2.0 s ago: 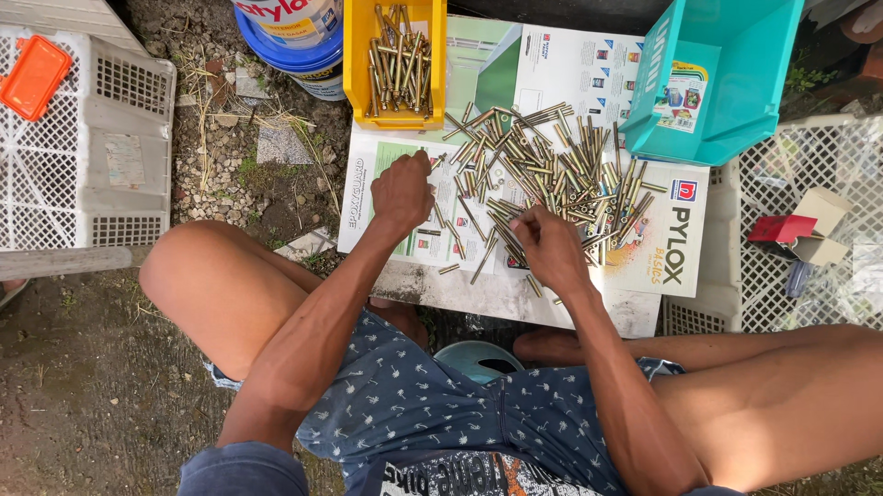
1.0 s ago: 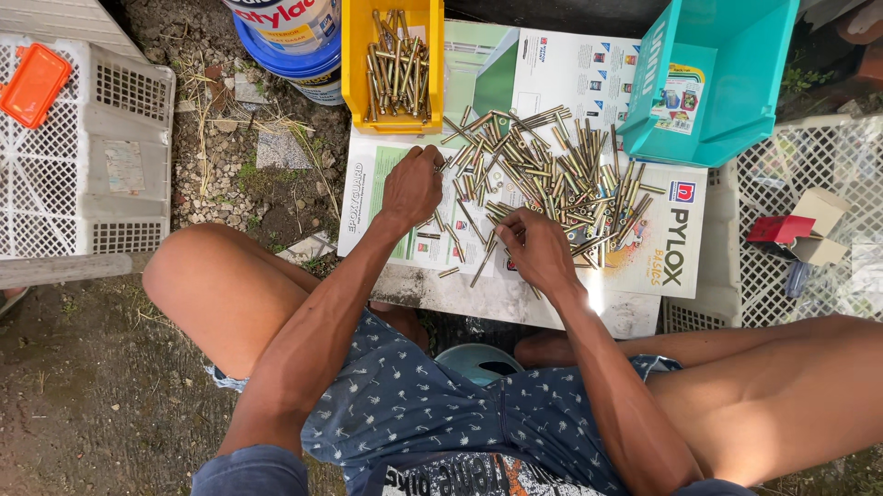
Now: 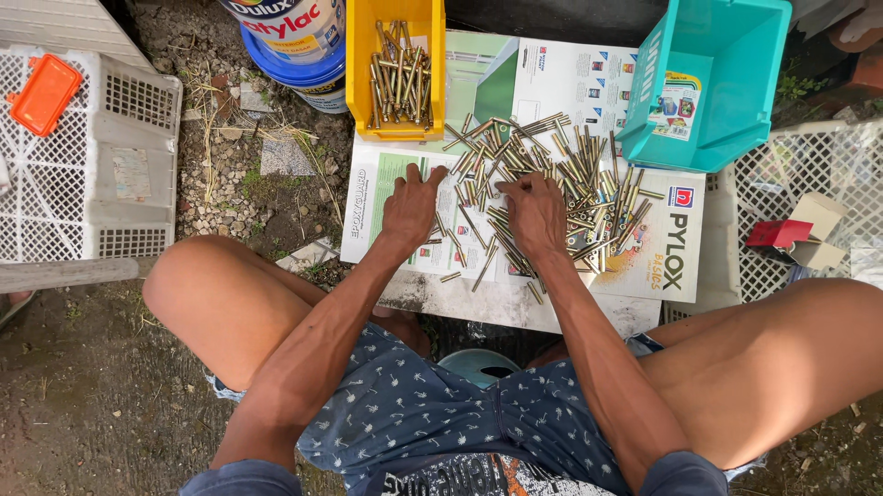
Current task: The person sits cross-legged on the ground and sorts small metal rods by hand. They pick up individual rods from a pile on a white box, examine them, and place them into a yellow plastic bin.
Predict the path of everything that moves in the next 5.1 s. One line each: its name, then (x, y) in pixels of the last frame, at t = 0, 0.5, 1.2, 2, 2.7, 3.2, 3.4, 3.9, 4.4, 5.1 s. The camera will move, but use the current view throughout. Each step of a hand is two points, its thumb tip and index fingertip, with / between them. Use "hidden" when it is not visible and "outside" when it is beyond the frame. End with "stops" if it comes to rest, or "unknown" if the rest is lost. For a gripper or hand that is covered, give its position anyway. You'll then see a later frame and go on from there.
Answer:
long brass-colored metal rod: hidden hidden hidden hidden hidden hidden hidden hidden (522, 203) (532, 223)
left hand: (420, 211)/(440, 171) (420, 207)/(441, 176) (428, 201)/(441, 173) (434, 198)/(448, 168) (457, 193)/(471, 160) (465, 193)/(482, 160) (486, 207)/(506, 176) (491, 205)/(514, 181) (536, 200)/(541, 197) (548, 223)/(550, 214)
right hand: (511, 198)/(501, 189) (507, 153)/(489, 139) (510, 209)/(490, 183) (536, 210)/(525, 179) (523, 242)/(538, 206) (559, 230)/(555, 209) (562, 210)/(559, 197) (553, 198)/(554, 193) (566, 213)/(570, 203) (560, 231)/(564, 216)

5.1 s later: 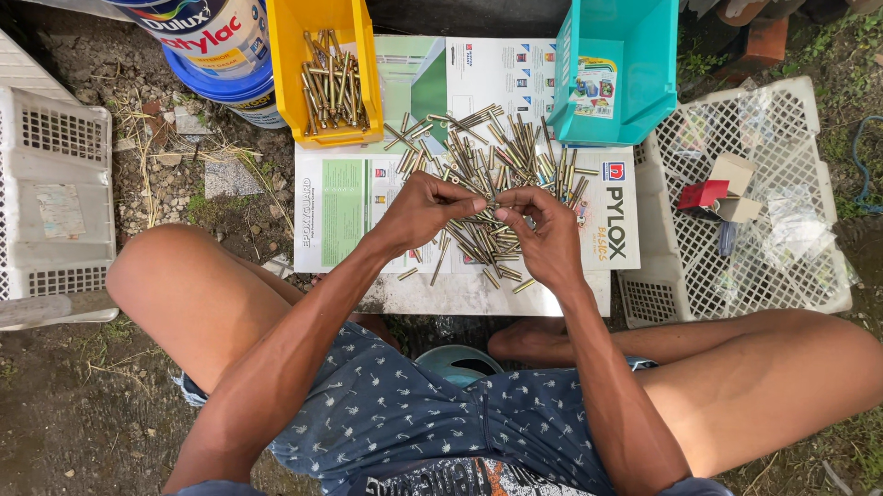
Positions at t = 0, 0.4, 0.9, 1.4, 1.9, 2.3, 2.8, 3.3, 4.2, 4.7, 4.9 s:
long brass-colored metal rod: (469, 205) (468, 203) (470, 208) (469, 218) (474, 229) (490, 233) (495, 236) (496, 235) (483, 249) (468, 222) (470, 212)
small metal nut: (493, 207) (492, 206) (491, 211) (492, 219) (495, 231) (505, 231) (509, 232) (513, 234) (498, 249) hidden hidden
left hand: (483, 203)/(486, 195) (484, 207)/(489, 199) (486, 212)/(491, 203) (491, 223)/(493, 213) (492, 235)/(494, 227) (506, 238)/(502, 236) (510, 242)/(507, 241) (511, 238)/(509, 234) (488, 247)/(492, 251) (488, 216)/(490, 214) (485, 190)/(495, 191)
right hand: (496, 209)/(498, 195) (496, 210)/(496, 195) (499, 208)/(499, 204) (497, 221)/(497, 215) (501, 230)/(498, 230) (512, 230)/(507, 243) (518, 224)/(511, 256) (517, 238)/(516, 234) (506, 250)/(506, 242) (570, 248)/(572, 237) (574, 218)/(573, 208)

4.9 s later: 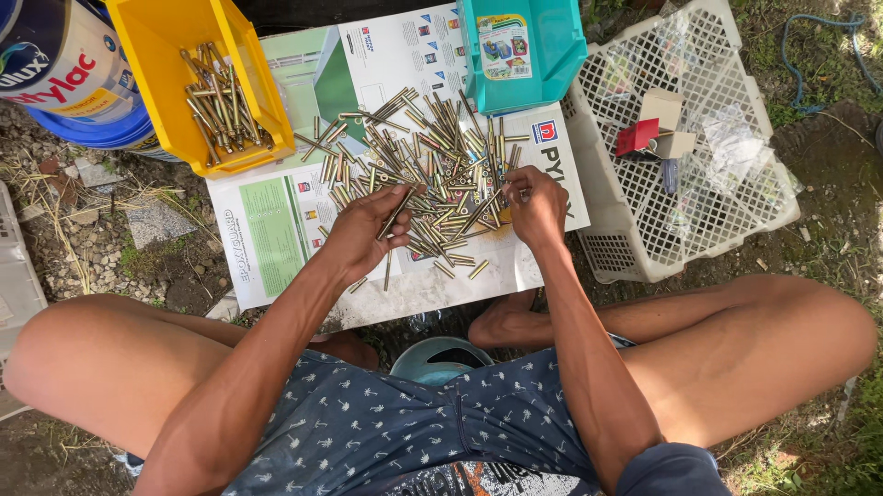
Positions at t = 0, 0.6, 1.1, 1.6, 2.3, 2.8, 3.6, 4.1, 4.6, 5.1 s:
long brass-colored metal rod: (395, 214) (397, 210) (393, 209) (389, 208) (385, 209) (388, 208) (386, 177) (383, 174) (367, 197) (353, 202)
left hand: (403, 189)/(417, 185) (398, 200)/(414, 182) (394, 199)/(408, 183) (392, 197)/(405, 182) (391, 192)/(404, 181) (393, 192)/(404, 184) (382, 191)/(391, 150) (381, 202)/(382, 151) (366, 223)/(371, 180) (348, 218)/(364, 198)
right hand: (510, 191)/(507, 181) (494, 177)/(491, 167) (501, 184)/(491, 175) (495, 206)/(475, 193) (485, 203)/(469, 189) (484, 195)/(470, 191) (443, 197)/(407, 172) (418, 211)/(387, 184) (491, 165)/(485, 153) (442, 149)/(456, 144)

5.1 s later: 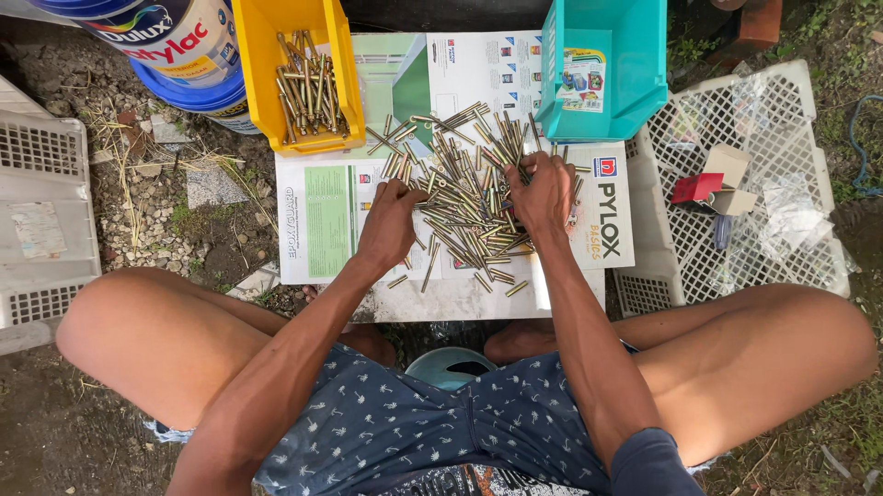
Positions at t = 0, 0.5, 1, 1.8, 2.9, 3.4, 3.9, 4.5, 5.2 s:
long brass-colored metal rod: (414, 201) (418, 201) (422, 199) (429, 206) (424, 207) (430, 207) (436, 205) (494, 226) (498, 230)
left hand: (405, 216)/(425, 199) (406, 212)/(420, 190) (430, 196)/(428, 184) (440, 205)/(433, 199) (432, 203)/(435, 199) (443, 206)/(443, 200) (446, 207)/(446, 200) (500, 219)/(497, 215) (500, 220)/(495, 217)
right hand: (511, 166)/(525, 164) (514, 190)/(515, 184) (483, 203)/(477, 203) (480, 208)/(483, 214) (599, 197)/(600, 188) (564, 201)/(568, 195) (565, 207)/(560, 213) (516, 224)/(511, 227) (503, 233)/(500, 234)

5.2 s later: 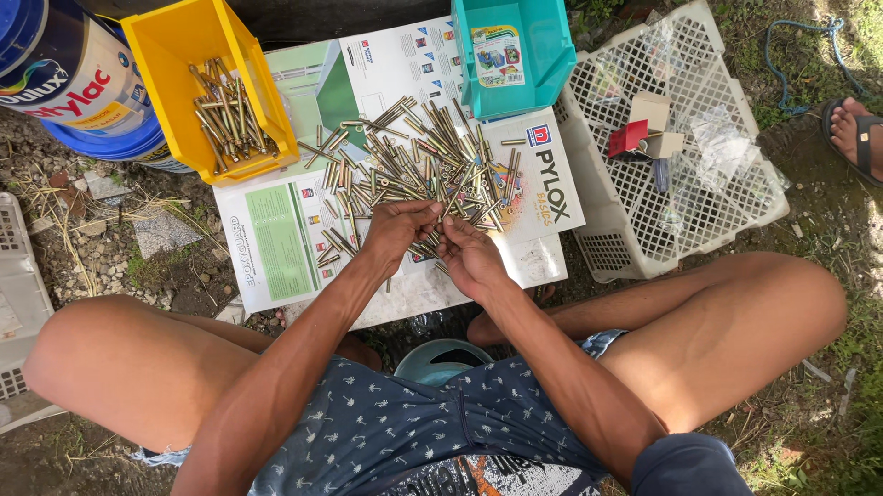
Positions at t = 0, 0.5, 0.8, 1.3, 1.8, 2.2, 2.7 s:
right hand: (446, 218)/(444, 220) (439, 224)/(436, 226) (438, 225)/(437, 224) (453, 206)/(451, 202) (455, 201)/(456, 200) (456, 200)/(456, 198) (451, 195)/(453, 199)

